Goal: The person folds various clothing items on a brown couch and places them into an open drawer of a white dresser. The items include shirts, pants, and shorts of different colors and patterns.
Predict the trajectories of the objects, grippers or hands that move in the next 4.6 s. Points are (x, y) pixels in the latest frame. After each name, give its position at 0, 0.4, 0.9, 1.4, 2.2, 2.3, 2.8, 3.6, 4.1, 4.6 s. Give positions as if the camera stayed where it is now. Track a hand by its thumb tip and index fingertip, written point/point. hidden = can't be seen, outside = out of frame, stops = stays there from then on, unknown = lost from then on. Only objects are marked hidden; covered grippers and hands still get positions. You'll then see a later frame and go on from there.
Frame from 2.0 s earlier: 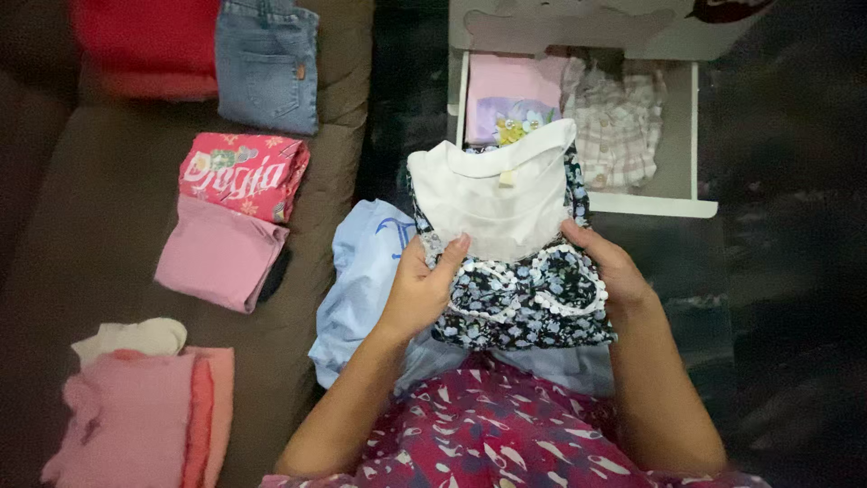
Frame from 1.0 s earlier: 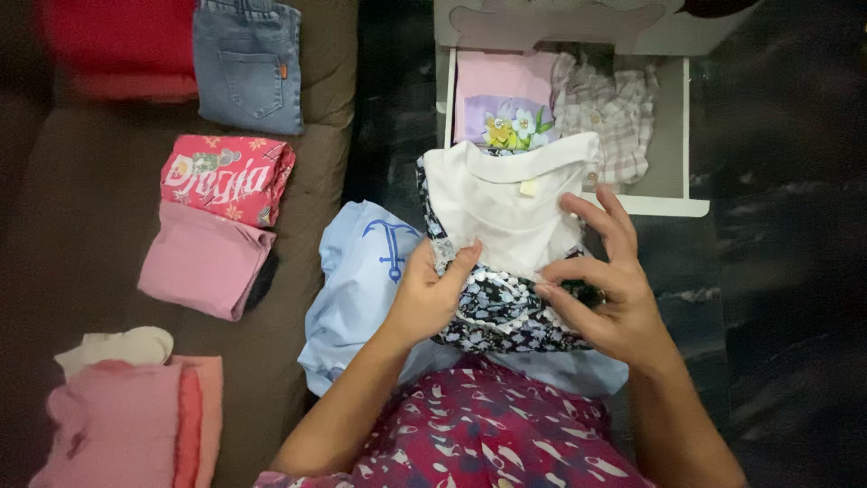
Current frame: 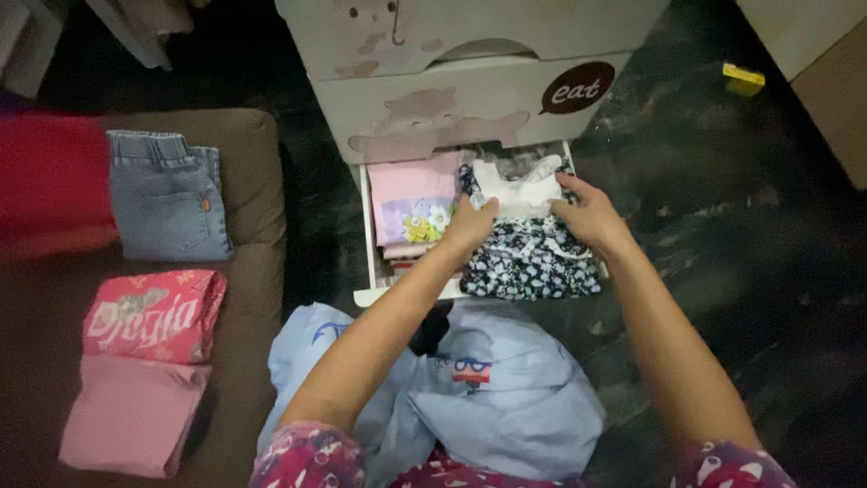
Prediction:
black floral top with white collar: (524, 230) (516, 198) (520, 196) (508, 200) (509, 212) stops
dusty pink ruffled top: outside outside outside outside outside outside outside outside outside (313, 436)
left hand: (495, 200)/(483, 197) (497, 155)/(468, 142) (504, 197)/(503, 152) (501, 245)/(498, 153) (474, 196)/(450, 138) (469, 195)/(447, 144) (354, 315)/(353, 291) outside outside (289, 433)/(244, 402)
right hand: (551, 204)/(558, 179) (536, 166)/(535, 128) (536, 181)/(540, 134) (531, 246)/(517, 154) (483, 222)/(494, 146) (484, 224)/(496, 152) (459, 252)/(468, 224) (280, 455)/(267, 449) (286, 410)/(234, 487) (413, 317)/(359, 333)

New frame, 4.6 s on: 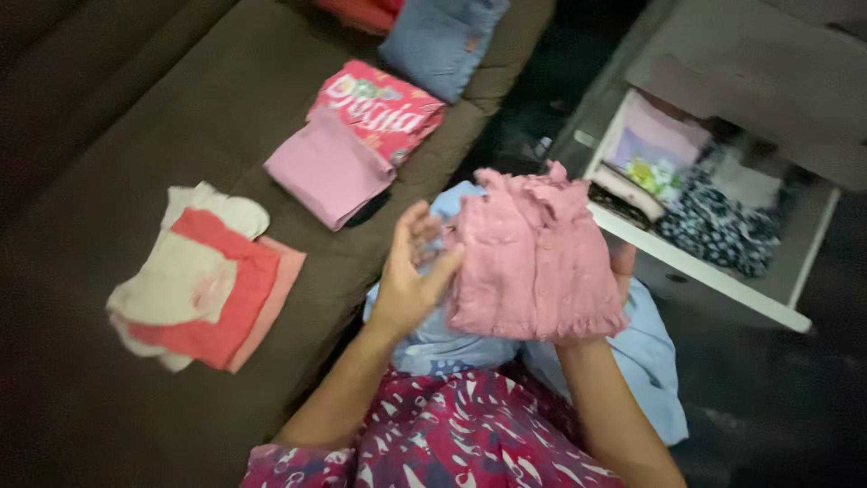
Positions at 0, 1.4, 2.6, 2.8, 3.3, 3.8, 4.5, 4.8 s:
dusty pink ruffled top: (535, 260) (727, 206) (728, 181) (731, 182) (753, 192) stops
coral and cream dress with lettering: (192, 289) (192, 289) (192, 289) (192, 289) (192, 289) (192, 289) (158, 285) (358, 270)
left hand: (456, 253)/(426, 207) (707, 162)/(685, 164) (702, 222)/(738, 131) (701, 226)/(746, 130) (603, 220)/(610, 189) (272, 298)/(257, 289) (217, 300)/(196, 282) (359, 323)/(364, 282)
right hand: (592, 236)/(532, 219) (773, 217)/(767, 211) (707, 185)/(764, 156) (705, 185)/(766, 150) (716, 218)/(735, 192) (387, 308)/(375, 288) (374, 316)/(364, 313) (447, 253)/(373, 274)

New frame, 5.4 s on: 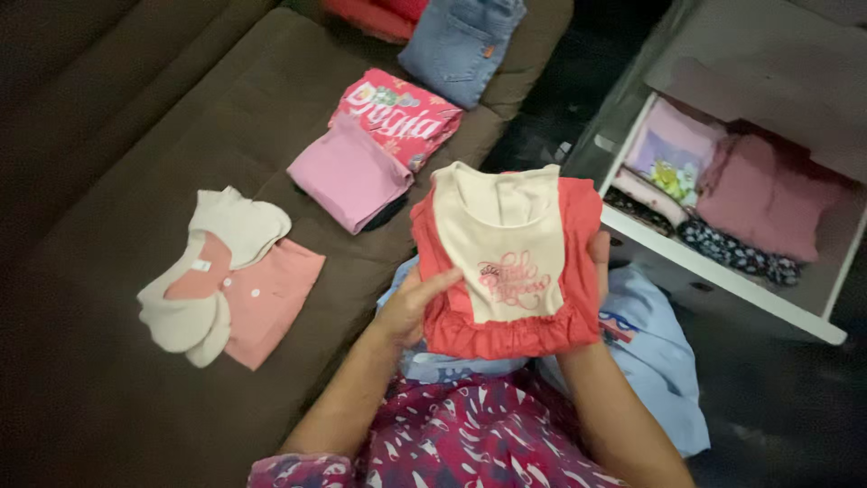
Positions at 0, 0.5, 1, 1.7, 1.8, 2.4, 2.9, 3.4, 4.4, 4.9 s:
coral and cream dress with lettering: (507, 262) (611, 266) (776, 213) (768, 189) (773, 182) (790, 188) (776, 193) stops
peach buttoned top with cream collar: (233, 282) (233, 282) (233, 282) (233, 282) (233, 282) (233, 282) (233, 282) (233, 282) (275, 239) (504, 259)
left hand: (454, 272)/(463, 239) (583, 255)/(589, 226) (749, 176)/(743, 168) (768, 130)/(743, 114) (768, 124)/(738, 109) (747, 211)/(799, 146) (765, 207)/(793, 147) (559, 209)/(565, 188) (285, 278)/(281, 237) (503, 348)/(509, 300)
right hand: (606, 235)/(547, 202) (652, 275)/(657, 240) (821, 224)/(820, 213) (828, 179)/(843, 170) (810, 187)/outside (729, 227)/(801, 150) (724, 233)/(781, 163) (708, 222)/(739, 187) (451, 268)/(421, 292) (560, 235)/(514, 228)

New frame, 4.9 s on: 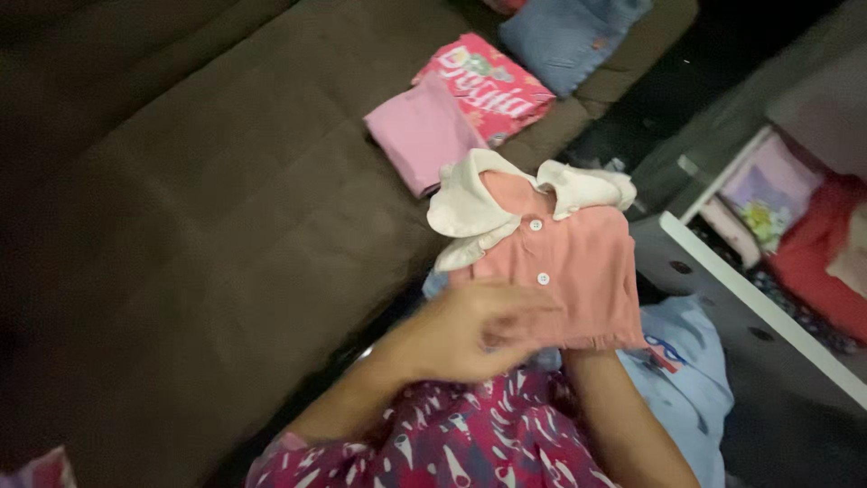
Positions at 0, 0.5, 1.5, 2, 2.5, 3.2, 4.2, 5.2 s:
peach buttoned top with cream collar: (542, 255) (555, 266) (533, 280) (538, 282) (535, 280) (574, 302) (858, 270) (860, 261)
left hand: (518, 344)/(536, 298) (476, 254)/(495, 245) (493, 259)/(494, 242) (493, 260)/(492, 240) (496, 257)/(471, 225) (555, 280)/(559, 270) (814, 231)/(803, 214) (822, 205)/(826, 181)
right hand: (604, 245)/(558, 225) (613, 271)/(584, 256) (600, 251)/(603, 215) (624, 263)/(628, 248) (620, 281)/(639, 258) (652, 303)/(622, 279) outside outside

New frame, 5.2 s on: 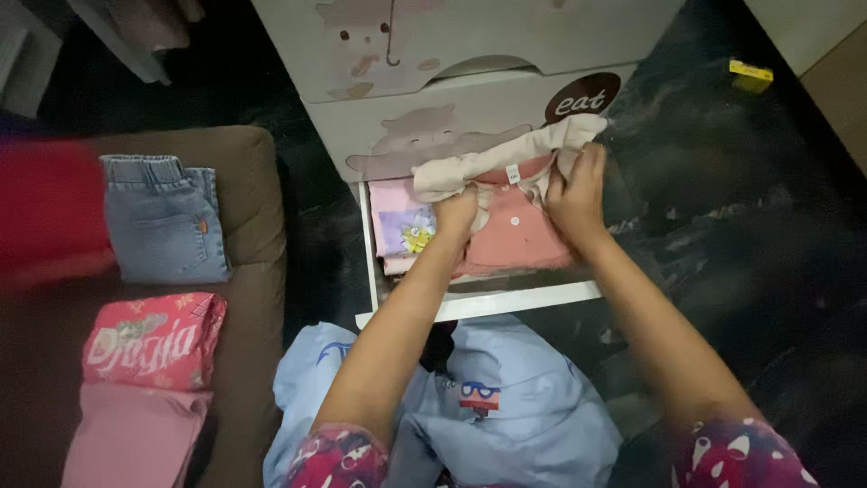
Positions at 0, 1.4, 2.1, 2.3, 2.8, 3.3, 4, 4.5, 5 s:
peach buttoned top with cream collar: (515, 206) (499, 219) (506, 210) (514, 215) (523, 228) (514, 224) stops
folded pink shorts with dark garment: (138, 439) (138, 439) (138, 439) (138, 439) (138, 439) (138, 439) (138, 439) (138, 439) (174, 422)
left hand: (471, 184)/(460, 167) (504, 207)/(482, 163) (499, 196)/(475, 145) (506, 203)/(488, 172) (519, 211)/(482, 180) (510, 230)/(491, 173) (469, 216)/(426, 173) (313, 365)/(304, 344) (179, 464)/(142, 487)
right hand: (558, 168)/(575, 142) (487, 226)/(513, 153) (500, 182)/(522, 148) (504, 185)/(520, 155) (519, 207)/(534, 172) (514, 194)/(535, 167) (484, 211)/(512, 161) (503, 252)/(509, 227) (303, 452)/(295, 446)

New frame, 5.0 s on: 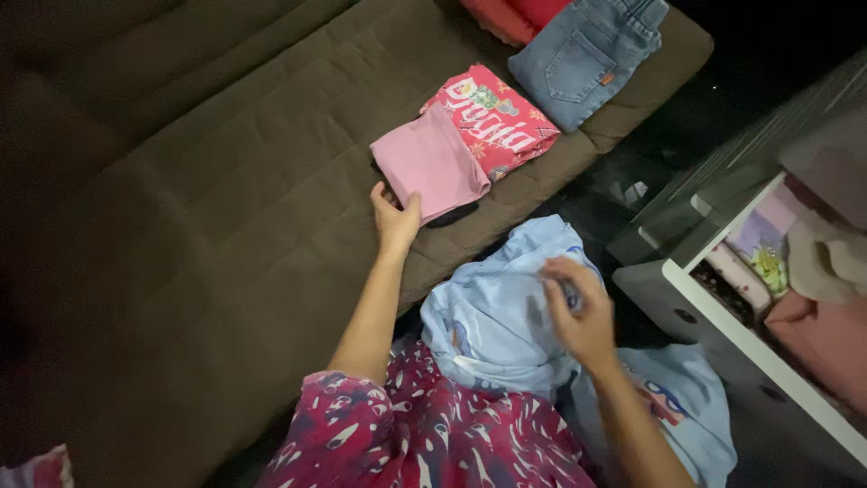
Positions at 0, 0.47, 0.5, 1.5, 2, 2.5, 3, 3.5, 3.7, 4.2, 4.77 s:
folded pink shorts with dark garment: (429, 165) (433, 165) (434, 164) (386, 171) (399, 177) (394, 174) (532, 120) outside (843, 253) (456, 197) (427, 218)
white drawer with hippo and 'eat' print: (829, 165) (829, 165) (829, 165) (829, 165) outside outside outside outside stops
left hand: (415, 194)/(380, 183) (424, 170)/(413, 178) (426, 171)/(414, 178) (386, 183)/(369, 175) (397, 186)/(374, 183) (388, 190)/(370, 176) (526, 158)/(501, 119) outside (850, 288)/(828, 220) (461, 221)/(416, 212) (392, 233)/(370, 235)
right hand: (548, 283)/(546, 274) (515, 299)/(513, 288) (515, 299)/(513, 288) outside outside outside outside/(857, 343) outside/(854, 373) (846, 379)/(817, 335) (541, 257)/(577, 208) (458, 301)/(464, 255)

